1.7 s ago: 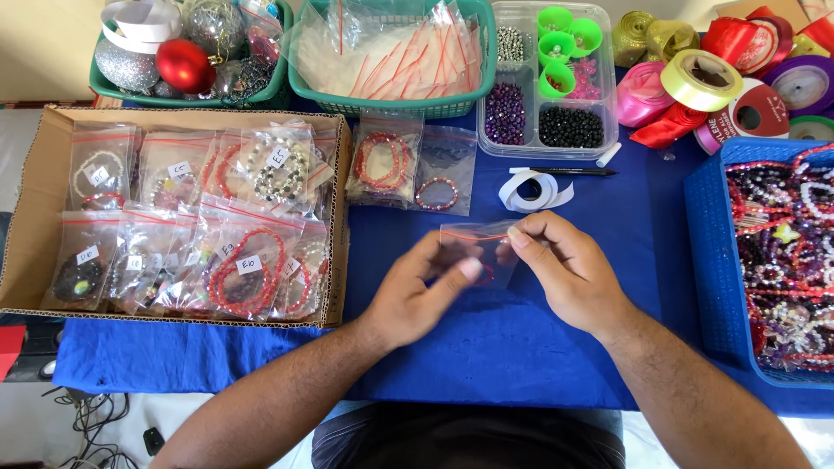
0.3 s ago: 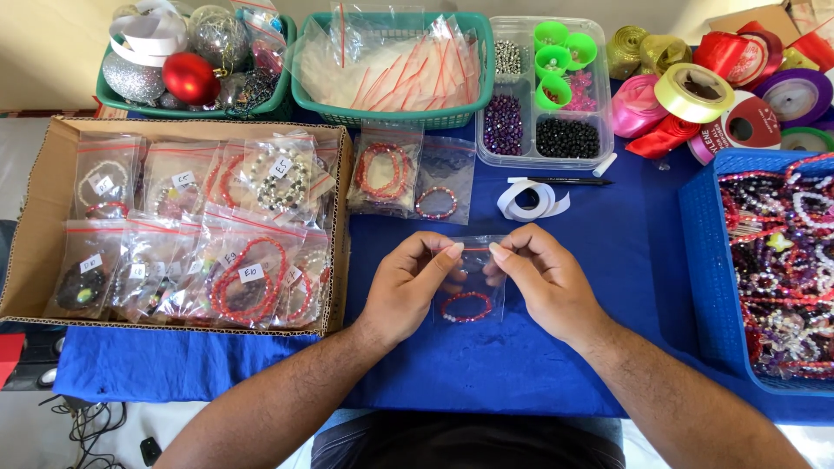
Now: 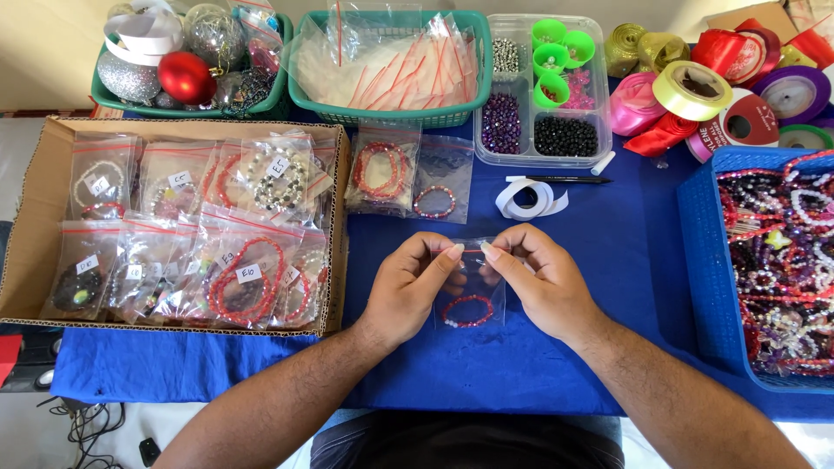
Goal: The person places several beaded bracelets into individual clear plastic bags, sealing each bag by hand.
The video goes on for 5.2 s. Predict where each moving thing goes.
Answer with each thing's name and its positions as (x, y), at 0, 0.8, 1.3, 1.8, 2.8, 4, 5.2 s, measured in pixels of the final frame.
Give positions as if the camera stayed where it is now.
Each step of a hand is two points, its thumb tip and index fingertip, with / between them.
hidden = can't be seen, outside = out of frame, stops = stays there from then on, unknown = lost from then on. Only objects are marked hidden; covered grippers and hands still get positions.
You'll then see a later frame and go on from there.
clear zip bag with small red bracelet: (470, 289) (481, 293) (481, 299) (468, 292) (471, 193) (441, 184) (440, 187)
left hand: (451, 253)/(455, 255) (451, 256)/(460, 256) (460, 260)/(469, 263) (447, 251)/(451, 257) (480, 289)/(457, 292) (484, 313)/(462, 308) (479, 301)/(468, 292)
right hand: (494, 254)/(491, 255) (493, 260)/(490, 258) (485, 261)/(475, 263) (499, 263)/(494, 265) (477, 211)/(483, 202) (448, 215)/(443, 189) (799, 253)/(787, 224)

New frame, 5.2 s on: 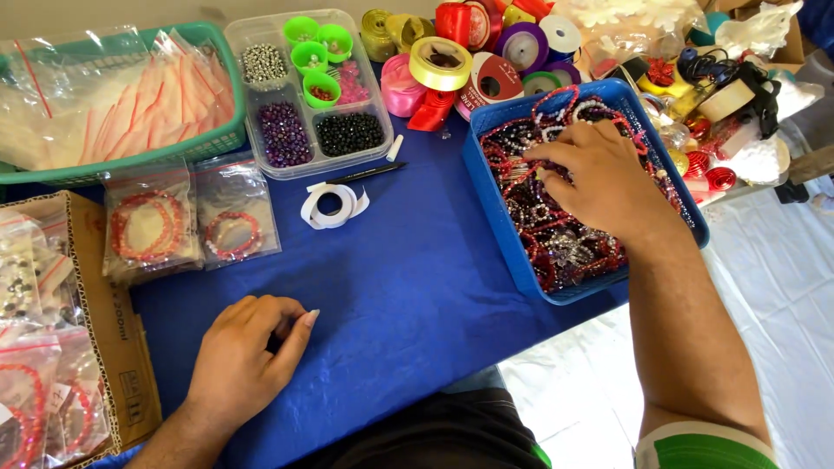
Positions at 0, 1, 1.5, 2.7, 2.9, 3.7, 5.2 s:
long red beaded bracelet: hidden (563, 106) (595, 112) (291, 315) (301, 308) (285, 346) (304, 324)
left hand: (312, 320)/(298, 316) (315, 325)/(300, 323) (317, 324)/(304, 322) (242, 326)/(228, 285) (250, 332)/(262, 298) (289, 335)/(256, 292) (229, 258)/(203, 251)
right hand: (543, 178)/(530, 158) (584, 100)/(595, 94) (671, 66)/(686, 53) (318, 276)/(329, 269) (327, 270)/(336, 261) (310, 357)/(275, 305) (310, 306)/(309, 294)

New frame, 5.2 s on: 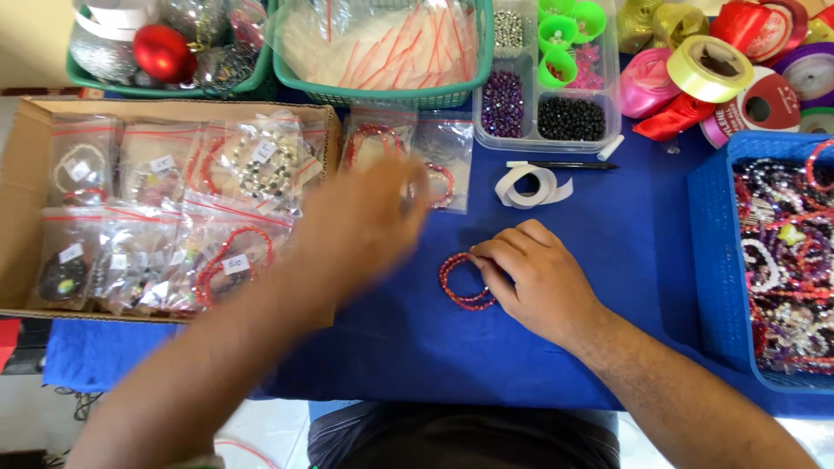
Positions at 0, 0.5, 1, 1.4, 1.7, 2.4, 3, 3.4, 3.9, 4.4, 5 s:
long red beaded bracelet: (469, 281) (476, 287) (477, 287) (471, 290) (471, 290) (471, 290) (471, 290) (471, 290) (471, 290) (473, 285) (519, 253)
clear zip bag: hidden hidden hidden (452, 239) (465, 266) (479, 285) (466, 275) (458, 285) (455, 291) (443, 266) (460, 259)
right hand: (476, 267)/(480, 256) (481, 276)/(485, 260) (479, 275)/(484, 258) (473, 280)/(481, 233) (484, 284)/(484, 268) (495, 285)/(489, 262) (482, 279)/(499, 270) (488, 288)/(476, 258) (483, 265)/(494, 270) (485, 290)/(495, 250) (526, 239)/(517, 214)

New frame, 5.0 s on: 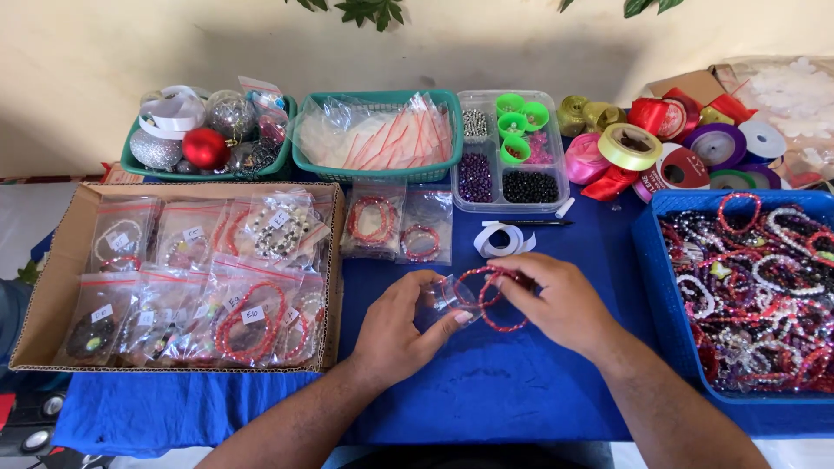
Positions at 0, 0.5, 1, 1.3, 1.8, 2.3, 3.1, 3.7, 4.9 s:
long red beaded bracelet: (495, 297) (506, 301) (499, 299) (480, 303) (462, 302) (459, 305) (447, 332) (457, 338) (460, 337)
clear zip bag: (446, 304) (462, 321) (458, 336) (456, 341) (451, 340) (451, 338) (453, 324) (458, 325) (461, 323)
left hand: (464, 322)/(437, 277) (469, 339)/(458, 291) (474, 349)/(458, 294) (475, 345)/(453, 292) (473, 334)/(451, 282) (469, 340)/(456, 281) (457, 315)/(444, 275) (446, 292)/(449, 292) (440, 287)/(446, 289)
right hand: (500, 286)/(491, 266) (507, 288)/(491, 272) (496, 286)/(493, 265) (485, 293)/(482, 276) (495, 297)/(479, 274) (489, 297)/(479, 288) (479, 313)/(477, 287) (483, 298)/(485, 298) (484, 296)/(483, 298)

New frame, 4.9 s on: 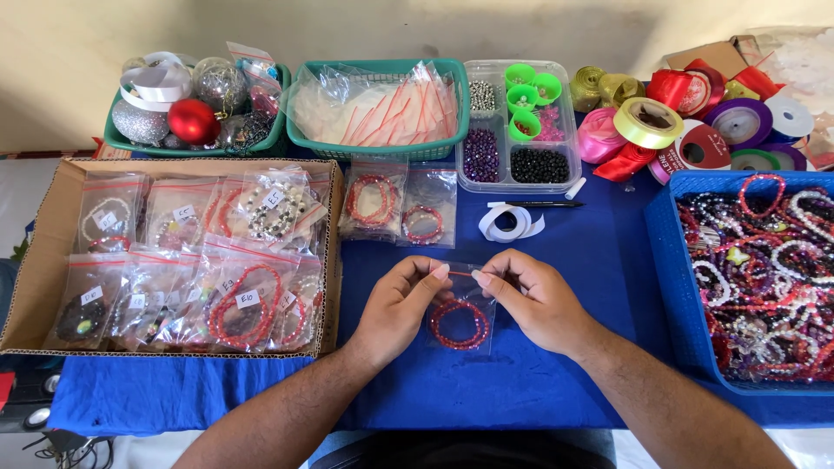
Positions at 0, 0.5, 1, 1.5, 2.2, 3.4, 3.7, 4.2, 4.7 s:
long red beaded bracelet: (459, 324) (459, 325) (462, 328) (458, 331) (466, 328) (449, 329) (452, 332) (456, 286) (442, 225)
clear zip bag: (460, 310) (462, 313) (464, 317) (460, 319) (467, 318) (453, 313) (455, 315) (457, 272) (442, 211)
left hand: (438, 272)/(445, 275) (439, 273)/(446, 279) (448, 286)/(455, 285) (448, 283)/(450, 287) (449, 282)/(460, 287) (438, 273)/(444, 281) (440, 272)/(448, 280) (416, 259)/(424, 241) (458, 322)/(446, 305)
right hand: (484, 282)/(483, 283) (474, 291)/(475, 291) (474, 292)/(476, 292) (472, 292)/(472, 293) (474, 288)/(475, 291) (481, 284)/(485, 285) (484, 278)/(492, 287) (476, 290)/(489, 279) (440, 224)/(451, 210)

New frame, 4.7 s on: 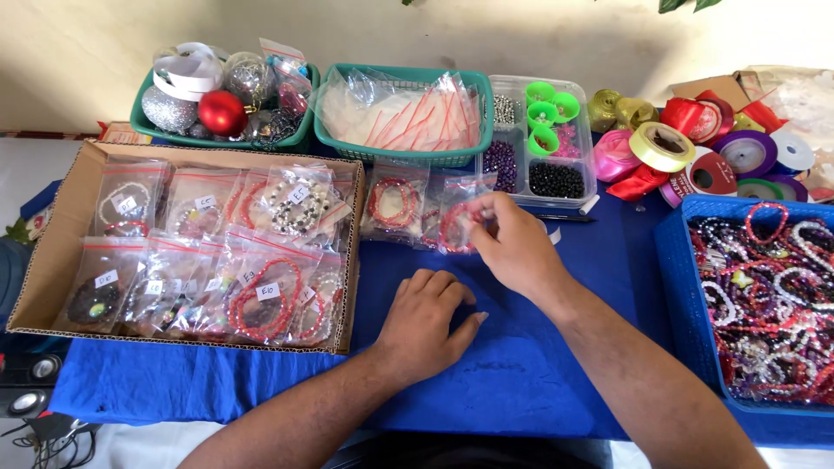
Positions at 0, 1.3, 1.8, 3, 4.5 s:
white beaded bracelet with pink charm: (718, 304) hidden (737, 300) (467, 293) (478, 295)
left hand: (479, 321)/(468, 304) (480, 311)/(472, 278) (483, 304)/(476, 275) (449, 173)/(440, 150) (502, 265)/(502, 256)
right hand: (466, 224)/(477, 211) (722, 290)/(717, 272) (751, 292)/(756, 280) (473, 284)/(479, 274) (506, 282)/(497, 255)

